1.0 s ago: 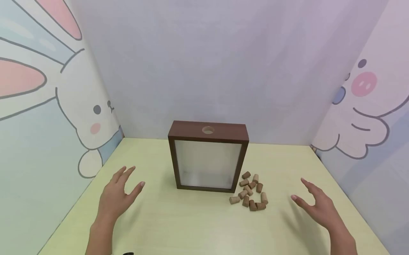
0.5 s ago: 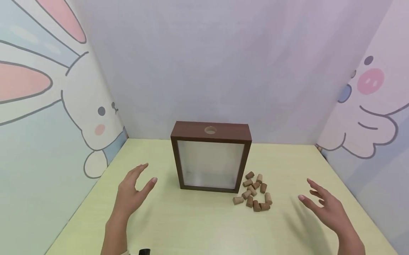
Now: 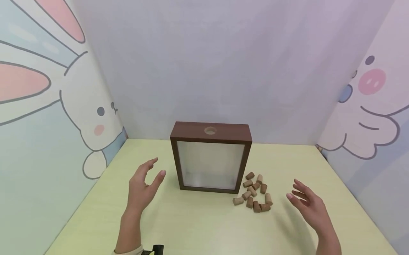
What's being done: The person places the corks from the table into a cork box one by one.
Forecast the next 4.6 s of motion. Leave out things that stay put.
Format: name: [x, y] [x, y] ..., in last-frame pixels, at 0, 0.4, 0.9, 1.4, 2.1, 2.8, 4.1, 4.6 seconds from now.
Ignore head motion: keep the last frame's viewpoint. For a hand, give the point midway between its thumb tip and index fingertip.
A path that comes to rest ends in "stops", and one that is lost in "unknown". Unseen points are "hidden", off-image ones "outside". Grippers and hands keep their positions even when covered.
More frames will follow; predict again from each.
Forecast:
light tan cork: [238, 201] [238, 201] [238, 201] [238, 201] [238, 201] [238, 202] [247, 188] [253, 175]
left hand: [158, 168] [168, 160] [171, 146] [176, 137] [183, 127] stops
right hand: [295, 189] [279, 190] [258, 192] [246, 199] [238, 203] [239, 206] [249, 191] [256, 179]

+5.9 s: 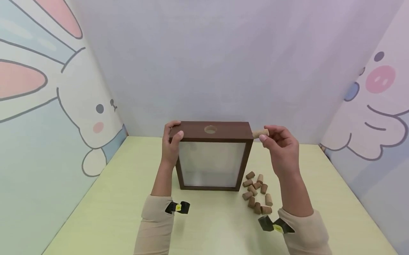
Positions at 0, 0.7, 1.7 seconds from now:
light tan cork: [260, 133] [243, 116] [212, 121]
right hand: [266, 133] [248, 113] [212, 119]

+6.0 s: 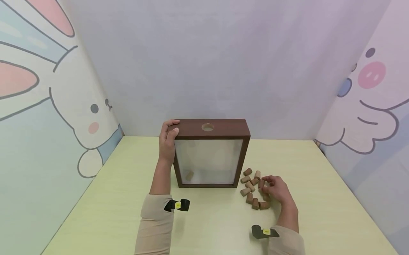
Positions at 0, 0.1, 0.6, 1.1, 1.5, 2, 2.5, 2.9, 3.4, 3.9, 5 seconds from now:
brown cork: [261, 185] [261, 184] [267, 177] [261, 165] [257, 160] [256, 155] [258, 146] [255, 137] [246, 129] [235, 118] [209, 116]
right hand: [264, 187] [265, 186] [268, 177] [262, 165] [258, 161] [258, 157] [261, 148] [257, 139] [249, 129] [234, 119] [209, 116]

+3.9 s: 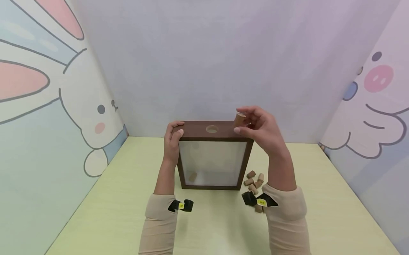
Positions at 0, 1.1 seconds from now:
brown cork: [240, 120] [214, 118]
right hand: [238, 121] [214, 118]

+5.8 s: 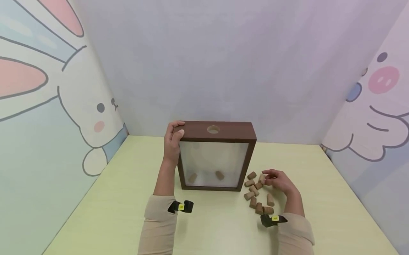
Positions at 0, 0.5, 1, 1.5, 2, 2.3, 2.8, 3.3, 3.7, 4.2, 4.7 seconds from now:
pale beige cork: [262, 178] [266, 178] [272, 174] [270, 175] [266, 169] [267, 166] [269, 163] [268, 160] [260, 154] [250, 145] [242, 134]
right hand: [264, 180] [267, 179] [275, 175] [273, 177] [268, 170] [269, 168] [270, 166] [269, 164] [260, 157] [249, 148] [242, 136]

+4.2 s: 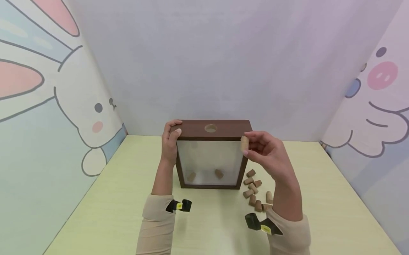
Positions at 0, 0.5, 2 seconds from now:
pale beige cork: [245, 144] [237, 132] [214, 121]
right hand: [246, 147] [239, 134] [214, 119]

